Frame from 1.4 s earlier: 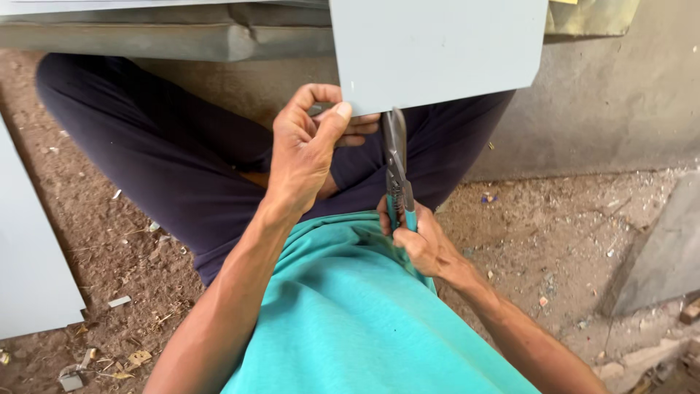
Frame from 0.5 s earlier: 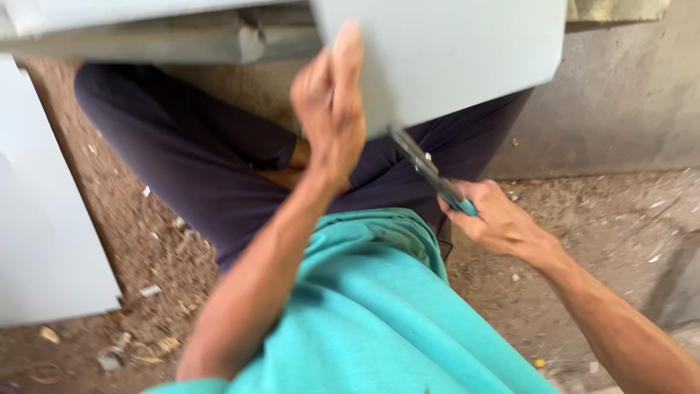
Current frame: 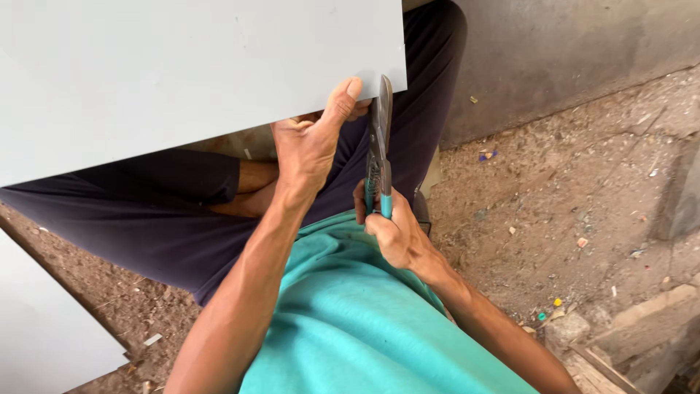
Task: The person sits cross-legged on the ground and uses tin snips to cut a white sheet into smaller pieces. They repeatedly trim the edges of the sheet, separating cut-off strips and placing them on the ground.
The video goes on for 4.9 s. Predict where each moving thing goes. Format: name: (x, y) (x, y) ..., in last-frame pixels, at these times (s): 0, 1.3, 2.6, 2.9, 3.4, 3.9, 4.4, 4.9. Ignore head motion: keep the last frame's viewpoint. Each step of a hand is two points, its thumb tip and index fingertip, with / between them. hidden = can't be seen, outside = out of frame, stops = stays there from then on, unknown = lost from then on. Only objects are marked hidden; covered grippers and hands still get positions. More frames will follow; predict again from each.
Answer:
tin snips with teal handles: (380, 153) (296, 211) (374, 172) (383, 167) (386, 154) (371, 149) (375, 160) (374, 163)
white metal sheet: (202, 68) (181, 125) (173, 122) (154, 59) (191, 53) (134, 57) (126, 64) (154, 77)
left hand: (357, 88)/(355, 80) (213, 214)/(174, 175) (208, 203)/(210, 176) (341, 108)/(344, 106) (364, 98)/(364, 94) (306, 100)/(290, 97) (330, 128)/(317, 123) (221, 160)/(246, 130)
right hand: (375, 224)/(363, 202) (340, 256)/(298, 223) (388, 226)/(381, 224) (375, 227)/(356, 192) (378, 220)/(363, 188) (404, 195)/(403, 186) (389, 209)/(384, 205) (378, 217)/(370, 215)

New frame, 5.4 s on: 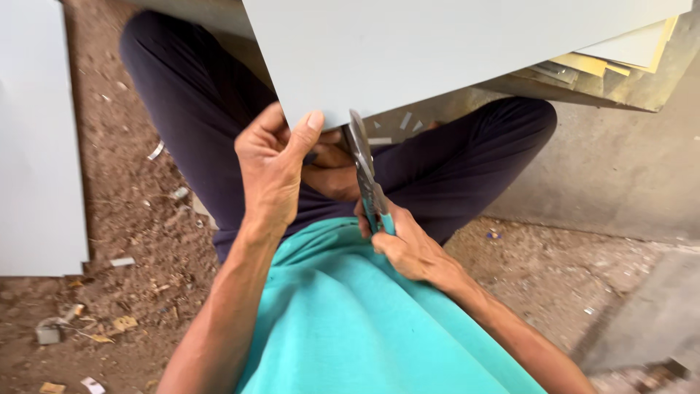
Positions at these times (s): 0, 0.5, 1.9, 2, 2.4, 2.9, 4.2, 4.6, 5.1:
tin snips with teal handles: (366, 175) (378, 184) (440, 183) (442, 183) (446, 179) (432, 183) (388, 159) (408, 171) (400, 168)
white metal sheet: (421, 49) (417, 68) (353, 80) (351, 82) (349, 91) (332, 73) (394, 58) (396, 66) (402, 69)
left hand: (320, 124)/(323, 116) (317, 100)/(312, 120) (436, 128)/(436, 125) (433, 132)/(432, 129) (430, 143)/(431, 143) (398, 126)/(390, 131) (332, 147)/(307, 106) (352, 143)/(340, 107) (377, 132)/(363, 97)
right hand: (379, 243)/(362, 219) (382, 236)/(376, 228) (420, 232)/(412, 220) (421, 229)/(413, 223) (421, 227)/(414, 221) (439, 222)/(434, 214) (419, 211)/(408, 201) (415, 232)/(397, 201) (404, 230)/(389, 203)

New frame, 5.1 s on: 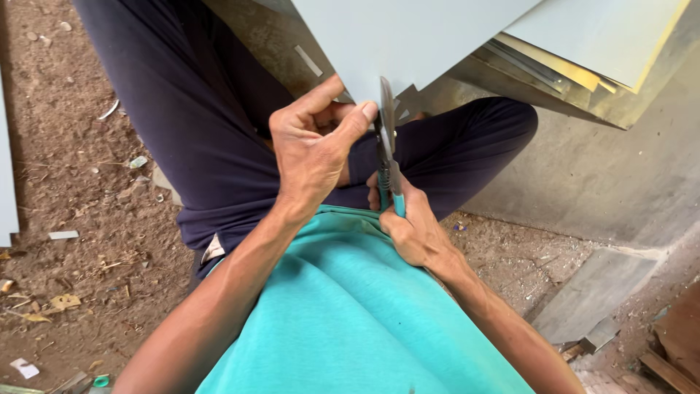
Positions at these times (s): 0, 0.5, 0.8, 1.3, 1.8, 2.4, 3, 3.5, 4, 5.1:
tin snips with teal handles: (388, 151) (400, 168) (421, 183) (436, 190) (443, 189) (441, 196) (435, 190) (366, 183) (364, 179) (427, 210)
white metal sheet: (407, 42) (401, 37) (398, 28) outside (375, 42) (379, 44) (387, 49) (437, 65) (455, 61) outside
left hand: (372, 107)/(362, 67) (378, 98)/(371, 60) (374, 90)/(373, 67) (362, 54)/(370, 46) (455, 140)/(447, 143) (465, 138)/(464, 134) (436, 125)/(434, 120) (338, 120)/(341, 107) (343, 139)/(314, 120) (235, 150)/(231, 129)
right hand: (386, 216)/(372, 188) (396, 230)/(385, 207) (406, 240)/(396, 221) (418, 236)/(408, 225) (415, 238)/(408, 213) (417, 236)/(410, 228) (413, 239)/(406, 230) (379, 251)/(361, 222) (372, 235)/(371, 232) (425, 257)/(411, 250)

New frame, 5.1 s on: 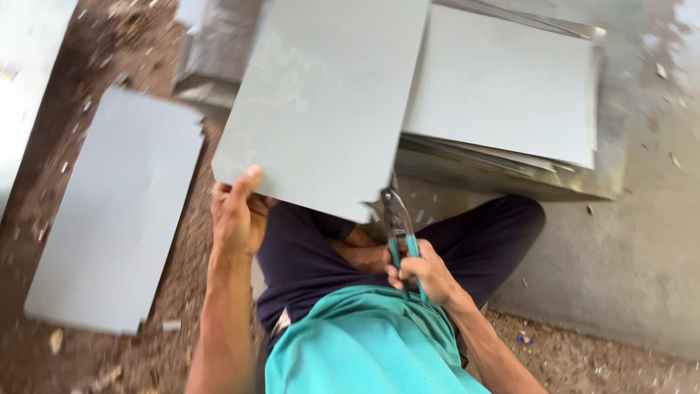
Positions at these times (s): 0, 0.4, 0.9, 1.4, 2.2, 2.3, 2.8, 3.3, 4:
tin snips with teal handles: (398, 230) (302, 251) (229, 245) (286, 211) (332, 211) (331, 210) (337, 213) (379, 223) (375, 205)
white metal sheet: (326, 101) (201, 190) (112, 192) stops
white metal sheet: (503, 85) (503, 85) (503, 85) (503, 85) (406, 112) (404, 115) (393, 127) (309, 127) (297, 136)
left hand: (252, 171)/(253, 162) (94, 319)/(94, 323) (48, 297)/outside (282, 115)/(254, 86) (295, 155)/(298, 136) (296, 154)/(298, 135) (297, 112)/(286, 146) (358, 161)/(365, 168) (359, 159)/(365, 159)
right hand: (400, 271)/(390, 266) (322, 286)/(313, 284) (260, 279)/(260, 279) (295, 245)/(296, 243) (326, 264)/(321, 249) (324, 260)/(320, 247) (332, 254)/(332, 256) (361, 273)/(359, 245) (352, 250)/(352, 232)

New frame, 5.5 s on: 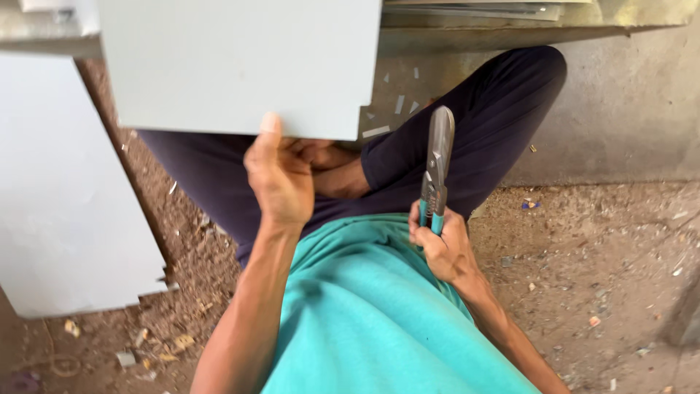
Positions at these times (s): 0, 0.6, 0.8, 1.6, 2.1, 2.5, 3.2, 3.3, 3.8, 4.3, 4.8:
tin snips with teal handles: (436, 173) (439, 159) (442, 155) (351, 185) (333, 193) (409, 189) (359, 204) (348, 201) (351, 196) (383, 195) (398, 187)
white metal sheet: (243, 66) (343, 56) (345, 53) (239, 106) (231, 122) (280, 90) (330, 93) (330, 93) (333, 96) (355, 46) outside
left hand: (326, 112)/(329, 111) (433, 106)/(438, 100) (432, 104)/(438, 99) (266, 185)/(227, 145) (256, 203)/(222, 166) (337, 175)/(333, 155) (259, 171)/(257, 160) (270, 171)/(269, 165) (278, 172)/(256, 176) (251, 55)/(276, 75) (294, 121)/(313, 116)
right hand: (417, 231)/(411, 218) (415, 221)/(405, 208) (416, 217)/(407, 207) (392, 238)/(364, 217) (379, 234)/(366, 224) (427, 240)/(421, 226) (390, 264)/(368, 242) (381, 262)/(361, 241) (383, 252)/(364, 231) (412, 239)/(409, 235) (419, 240)/(418, 237)

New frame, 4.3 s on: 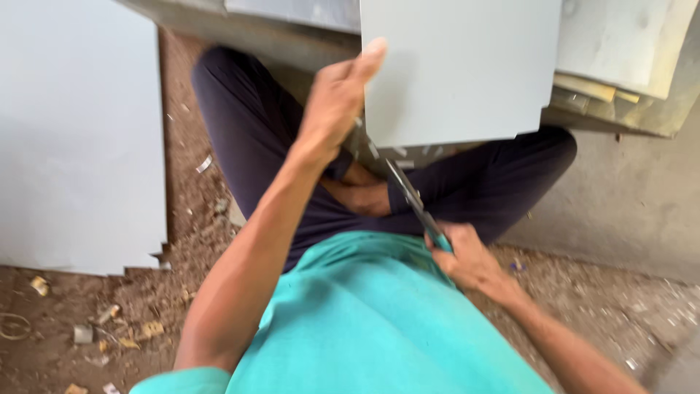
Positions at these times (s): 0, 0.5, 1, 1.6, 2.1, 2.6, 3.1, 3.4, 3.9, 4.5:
tin snips with teal handles: (418, 208) (428, 207) (404, 196) (414, 179) (447, 216) (430, 201) (442, 204) (442, 201) (477, 225) (471, 193)
white metal sheet: (459, 68) (481, 24) (507, 52) (504, 74) (455, 62) (458, 89) (506, 109) (505, 110) (442, 76) (419, 72)
left hand: (376, 49)/(379, 73) (385, 114)/(390, 118) (342, 143)/(346, 136) (343, 162)/(313, 155) (361, 107)/(374, 137) (380, 137)/(388, 140) (444, 143)/(444, 139) (442, 138)/(435, 138) (468, 113)/(462, 133) (495, 132)/(489, 128)
right hand: (437, 253)/(433, 250) (437, 259)/(436, 256) (435, 246)/(418, 229) (458, 217)/(456, 216) (457, 260)/(455, 258) (439, 262)/(424, 241) (433, 254)/(426, 238) (434, 250)/(427, 243) (455, 269)/(445, 247) (449, 238)/(443, 231)

